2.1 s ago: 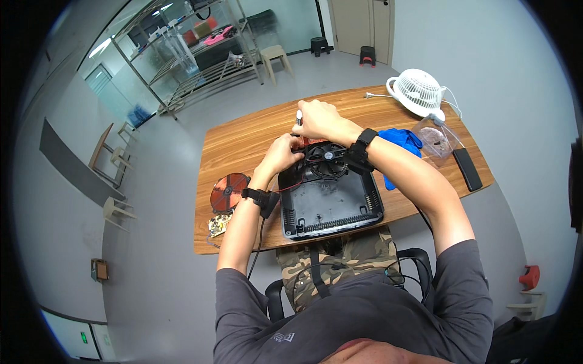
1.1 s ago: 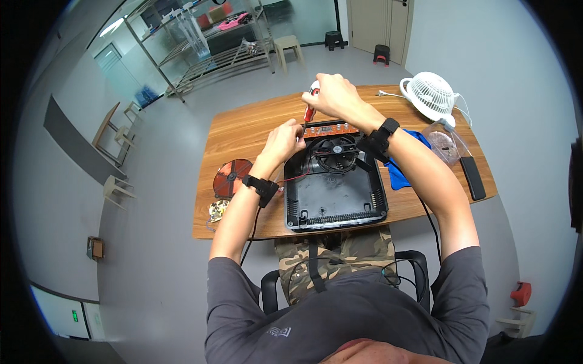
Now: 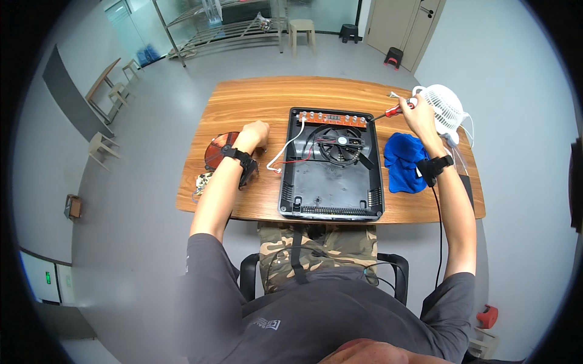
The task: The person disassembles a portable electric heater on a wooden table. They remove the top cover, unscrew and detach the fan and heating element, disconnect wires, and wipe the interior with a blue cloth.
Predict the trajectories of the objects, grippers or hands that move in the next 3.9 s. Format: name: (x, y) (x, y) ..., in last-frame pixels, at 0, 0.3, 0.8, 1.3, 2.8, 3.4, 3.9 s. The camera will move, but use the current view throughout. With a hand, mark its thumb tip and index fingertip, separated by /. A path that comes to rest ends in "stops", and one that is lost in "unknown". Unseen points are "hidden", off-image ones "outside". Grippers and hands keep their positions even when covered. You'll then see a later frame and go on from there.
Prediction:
red and white screwdriver: (393, 112) (390, 117) (410, 121) (390, 139) (384, 148) (381, 148) (395, 129)
black cooling fan: (341, 144) (341, 144) (344, 144) (345, 142) (265, 118) (271, 119) (263, 120)
left hand: (263, 149)/(260, 141) (275, 131)/(274, 127) (329, 144)/(329, 135) (331, 146)/(331, 137) (254, 123)/(256, 114) (271, 115)/(270, 103) (339, 125)/(341, 112)
right hand: (400, 98)/(411, 104) (398, 109)/(407, 113) (417, 118)/(424, 121) (392, 141)/(402, 145) (379, 157)/(391, 153) (377, 157)/(387, 152) (397, 132)/(407, 132)

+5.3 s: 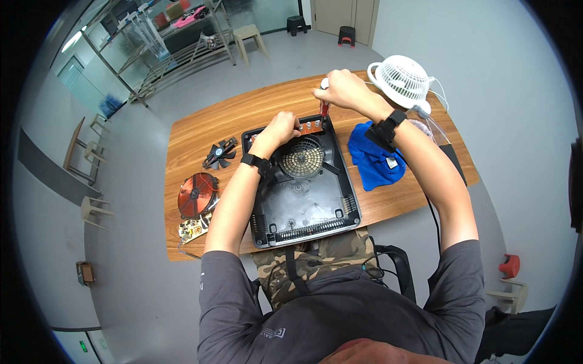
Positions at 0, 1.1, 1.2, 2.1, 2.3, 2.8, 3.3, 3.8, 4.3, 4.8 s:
right hand: (316, 93)/(331, 91) (310, 92)/(322, 86) (310, 95)/(317, 83) (310, 86)/(315, 77) (307, 90)/(312, 76) (315, 92)/(311, 79) (315, 94)/(314, 76) (317, 89)/(321, 77) (318, 84)/(322, 74) (308, 85)/(309, 79)

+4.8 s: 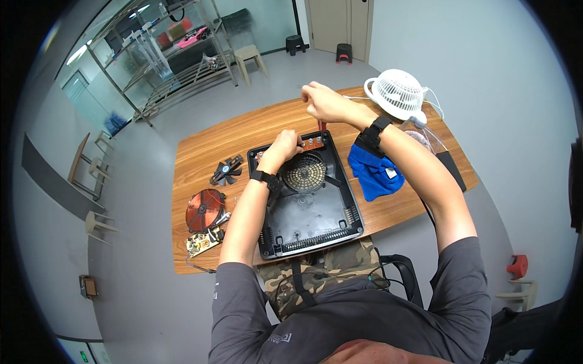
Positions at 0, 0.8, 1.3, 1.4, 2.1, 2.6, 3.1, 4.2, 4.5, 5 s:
red and white screwdriver: (322, 122) (323, 118) (326, 119) (325, 118) (325, 114) (333, 115) (342, 117) (324, 115) (327, 117) (341, 111)
left hand: (299, 151)/(299, 144) (300, 151)/(299, 143) (300, 151)/(299, 143) (301, 151)/(300, 143) (301, 151)/(300, 143) (316, 146)/(316, 139) (323, 139)/(323, 139) (241, 188)/(238, 182) (238, 183)/(236, 180) (300, 156)/(300, 143)
right hand: (307, 103)/(307, 97) (316, 106)/(315, 91) (319, 106)/(327, 93) (316, 107)/(322, 94) (319, 99)/(331, 95) (329, 98)/(342, 97) (336, 98)/(351, 94) (317, 99)/(332, 93) (320, 99)/(334, 95) (337, 91)/(350, 92)

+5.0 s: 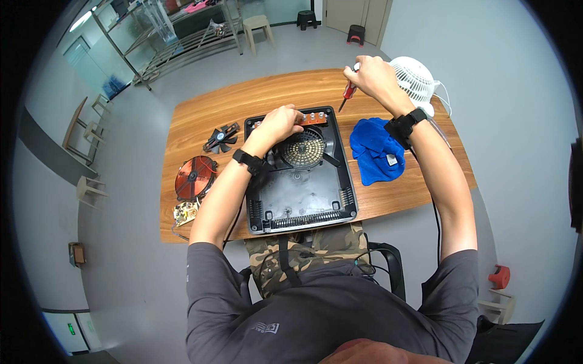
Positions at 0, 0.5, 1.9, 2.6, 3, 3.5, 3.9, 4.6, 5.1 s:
red and white screwdriver: (350, 90) (332, 91) (326, 93) (326, 93) (326, 93) (326, 92) (326, 91) (319, 90) (319, 90)
right hand: (348, 69)/(361, 72) (327, 72)/(339, 72) (321, 72)/(331, 79) (320, 71)/(331, 74) (322, 71)/(332, 77) (322, 77)/(330, 79) (323, 82)/(318, 73) (306, 74)/(317, 67) (311, 81)/(318, 67)

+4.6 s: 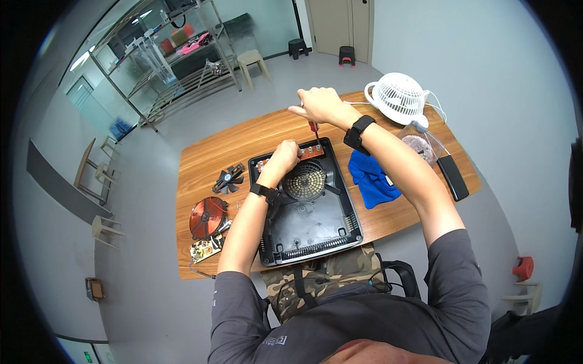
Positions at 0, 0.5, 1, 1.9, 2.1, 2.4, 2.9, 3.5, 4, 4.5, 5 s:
left hand: (296, 161)/(299, 155) (296, 161)/(298, 155) (294, 162)/(297, 155) (292, 161)/(295, 156) (292, 162)/(295, 155) (294, 162)/(295, 156) (294, 162)/(296, 156) (293, 161)/(296, 155) (293, 161)/(295, 154) (295, 158)/(294, 154) (303, 147)/(301, 140)
right hand: (298, 110)/(307, 102) (303, 116)/(308, 101) (300, 113)/(306, 107) (305, 111)/(310, 104) (300, 108)/(303, 107) (299, 111)/(306, 103) (303, 112)/(302, 104) (309, 109)/(316, 109) (307, 111)/(316, 111) (316, 99)/(326, 102) (314, 100)/(324, 102)

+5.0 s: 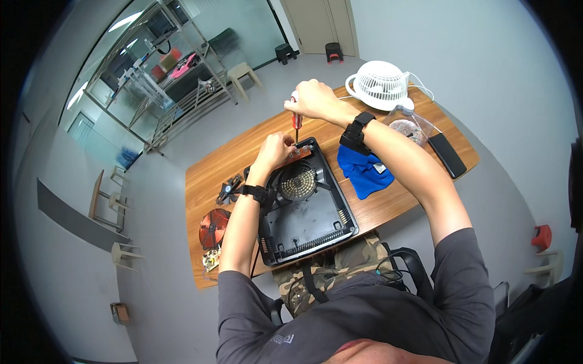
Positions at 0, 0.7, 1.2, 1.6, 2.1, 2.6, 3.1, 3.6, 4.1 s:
red and white screwdriver: (297, 118) (263, 128) (282, 133) (286, 131) (293, 127) (292, 125) (296, 124) (313, 112) (321, 108)
orange control circuit board with white cable: (292, 157) (292, 157) (292, 157) (292, 157) (290, 155) (282, 145) (253, 151) (261, 158) (255, 159)
left hand: (292, 149)/(290, 143) (246, 176)/(245, 175) (248, 206)/(245, 199) (244, 197)/(242, 192) (270, 174)/(270, 161) (259, 160)/(260, 153) (238, 163)/(237, 158) (248, 172)/(246, 163) (246, 169)/(241, 158)
right hand: (289, 104)/(301, 104) (257, 112)/(270, 114) (273, 119)/(285, 122) (277, 116)/(289, 120) (285, 113)/(298, 116) (284, 109)/(298, 113) (288, 108)/(301, 112) (305, 97)/(323, 98) (317, 101)/(331, 99)

